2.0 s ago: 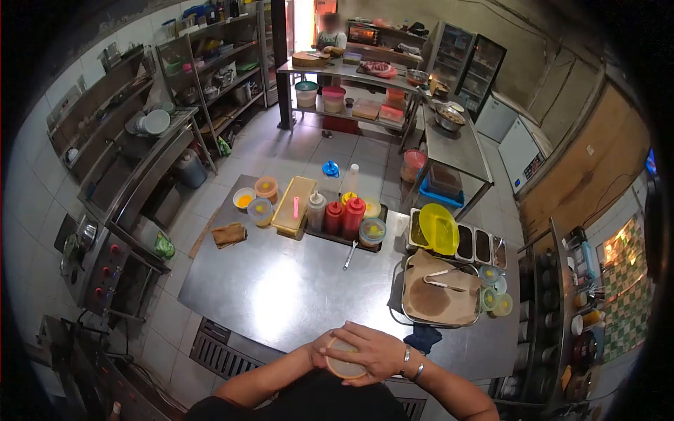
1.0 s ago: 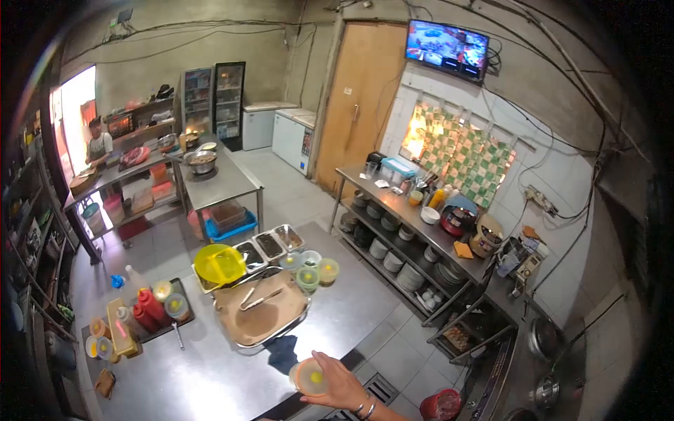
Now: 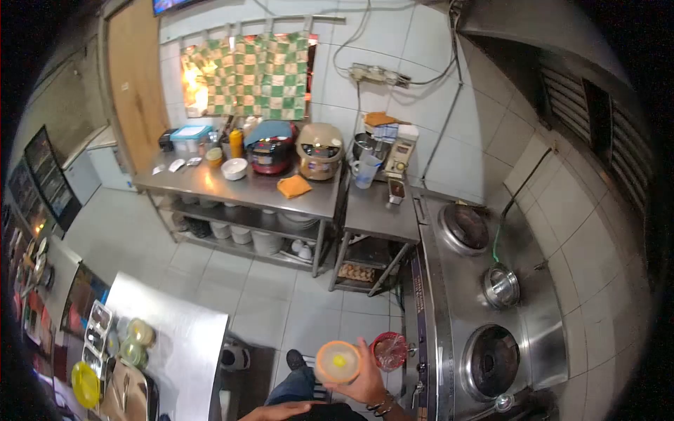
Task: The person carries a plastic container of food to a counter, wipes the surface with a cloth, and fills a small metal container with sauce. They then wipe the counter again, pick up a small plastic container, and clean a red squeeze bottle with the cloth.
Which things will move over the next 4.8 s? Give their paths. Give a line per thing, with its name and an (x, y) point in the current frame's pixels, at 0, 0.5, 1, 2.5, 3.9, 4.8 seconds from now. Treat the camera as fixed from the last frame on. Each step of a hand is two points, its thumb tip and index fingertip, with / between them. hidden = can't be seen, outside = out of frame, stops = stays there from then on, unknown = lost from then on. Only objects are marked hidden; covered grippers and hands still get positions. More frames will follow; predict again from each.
round plastic container with orange lid: (338, 363) (409, 234) (408, 203) (378, 208) (378, 208) (416, 204)
left hand: (295, 381)/(308, 379) (263, 350)/(253, 355) (275, 328)/(274, 333) (308, 325)/(297, 330) (316, 324)/(308, 322) (352, 225)/(349, 225)
right hand: (328, 386)/(362, 339) (396, 245)/(431, 226) (400, 210)/(417, 197) (406, 201)/(405, 199) (408, 193)/(410, 192) (396, 202)/(397, 194)

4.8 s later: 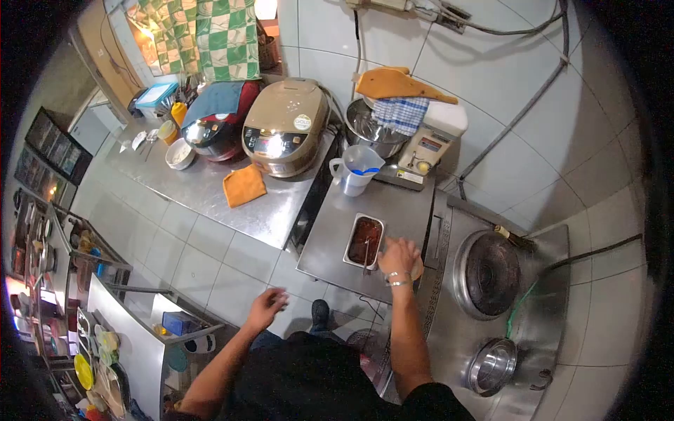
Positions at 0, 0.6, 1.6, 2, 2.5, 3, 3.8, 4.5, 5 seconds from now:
round plastic container with orange lid: (414, 268) (403, 273) (322, 321) hidden hidden hidden hidden hidden hidden
small metal sauce pan: (364, 241) (368, 250) (295, 302) hidden hidden hidden hidden hidden hidden
dark blue cloth: (140, 415) (140, 415) (140, 415) (140, 415) (140, 415) (140, 415) (141, 416) outside outside
tall red squeeze bottle: hidden hidden (96, 414) (96, 414) (96, 414) (96, 414) (96, 414) outside outside
left hand: (284, 298)/(285, 291) (349, 265)/(350, 248) (222, 328)/(229, 302) outside/(159, 416) outside outside outside outside unknown
right hand: (381, 256)/(390, 239) (394, 291)/(415, 258) (238, 323)/(234, 295) outside outside outside outside/(128, 419) outside outside

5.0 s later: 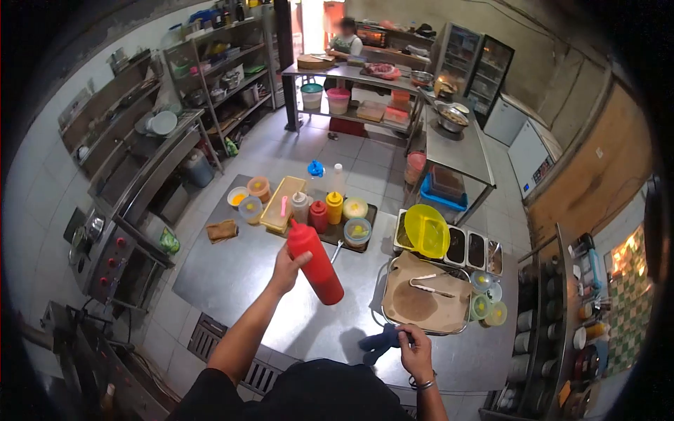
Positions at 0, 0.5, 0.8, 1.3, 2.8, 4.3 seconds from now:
dark blue cloth: (380, 342) (381, 346) (377, 352) (354, 326) (345, 316) (359, 332)
tall red squeeze bottle: (314, 263) (345, 330) (348, 332) (343, 335) (342, 327) (346, 332)
left hand: (311, 253)/(308, 238) (352, 342)/(345, 317) (349, 346)/(344, 312) (353, 348)/(341, 303) (359, 336)/(332, 306) (359, 341)/(335, 301)
right hand: (401, 333)/(401, 327) (394, 351)/(403, 338) (390, 338)/(392, 331) (359, 339)/(353, 318) (361, 331)/(359, 318) (362, 345)/(359, 318)

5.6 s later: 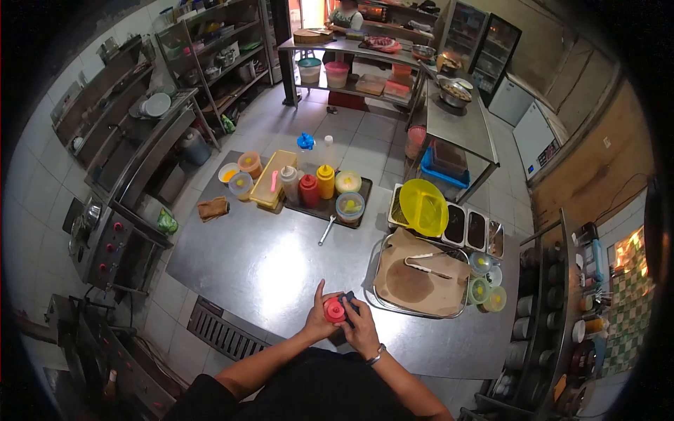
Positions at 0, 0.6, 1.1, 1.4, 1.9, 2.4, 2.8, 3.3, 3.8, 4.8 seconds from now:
dark blue cloth: (349, 307) (355, 303) (351, 312) (352, 314) (365, 328) (346, 307) (349, 311) (348, 332) (350, 313) (353, 313)
left hand: (348, 324)/(323, 282) (346, 335)/(324, 292) (348, 325)/(336, 286) (350, 319)/(330, 288) (350, 324)/(322, 289) (344, 323)/(337, 279) (347, 315)/(327, 285) (348, 314)/(324, 288) (341, 330)/(330, 284) (345, 317)/(333, 298)
right hand: (339, 323)/(345, 299) (357, 318)/(350, 303) (341, 325)/(345, 300) (346, 323)/(349, 304) (367, 323)/(363, 313) (349, 310)/(342, 297) (347, 315)/(348, 302) (353, 328)/(350, 317) (351, 315)/(349, 298) (349, 331)/(348, 319)

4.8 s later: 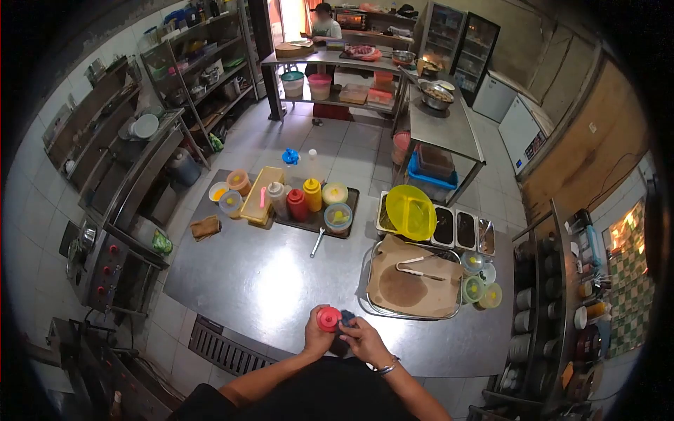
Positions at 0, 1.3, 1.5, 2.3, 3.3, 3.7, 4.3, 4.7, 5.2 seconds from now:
dark blue cloth: (347, 321) (351, 350) (360, 348) (341, 318) (361, 310) (352, 313) (351, 310) (352, 313) (347, 325)
left hand: (340, 325)/(327, 308) (341, 343)/(348, 342) (327, 347)/(315, 330) (336, 332)/(327, 285) (345, 328)/(327, 287) (348, 330)/(329, 292) (349, 333)/(330, 293) (345, 333)/(331, 293) (349, 339)/(329, 294)
right hand: (343, 339)/(342, 326) (362, 362)/(368, 357) (366, 344)/(372, 343) (337, 328)/(334, 306) (337, 324)/(334, 309) (343, 324)/(346, 308) (341, 333)/(340, 314) (342, 334)/(343, 317) (343, 341)/(339, 312)

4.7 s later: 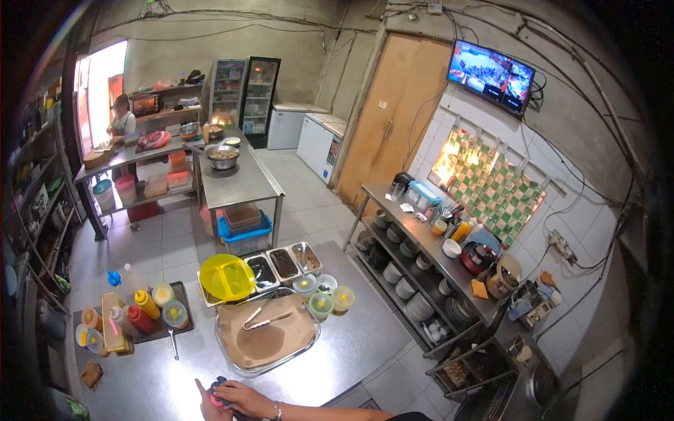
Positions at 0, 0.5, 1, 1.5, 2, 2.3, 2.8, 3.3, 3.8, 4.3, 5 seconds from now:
dark blue cloth: (220, 385) (226, 397) (229, 392) (222, 398) (230, 399) (246, 392) (236, 400) (193, 393) (200, 397) (229, 408) (230, 387)
tall red squeeze bottle: (216, 400) (219, 401) (217, 399) (217, 402) (220, 399) (222, 398) (221, 399) (193, 407) (184, 406) (175, 402) (190, 406)
left hand: (232, 403)/(196, 379) (240, 406)/(196, 380) (238, 405)/(195, 382) (242, 408)/(196, 377) (239, 408)/(213, 386) (237, 404)/(195, 380) (234, 404)/(195, 382) (217, 409)/(161, 387) (208, 407)/(141, 382) (204, 406)/(141, 376) (218, 416)/(164, 379)
right hand: (228, 406)/(216, 392) (234, 410)/(212, 390) (238, 407)/(224, 394) (233, 413)/(210, 386) (231, 410)/(219, 387) (237, 400)/(235, 384) (241, 400)/(234, 394) (213, 410)/(197, 389) (204, 401)/(189, 383) (207, 397)/(199, 399) (225, 372)/(225, 377)

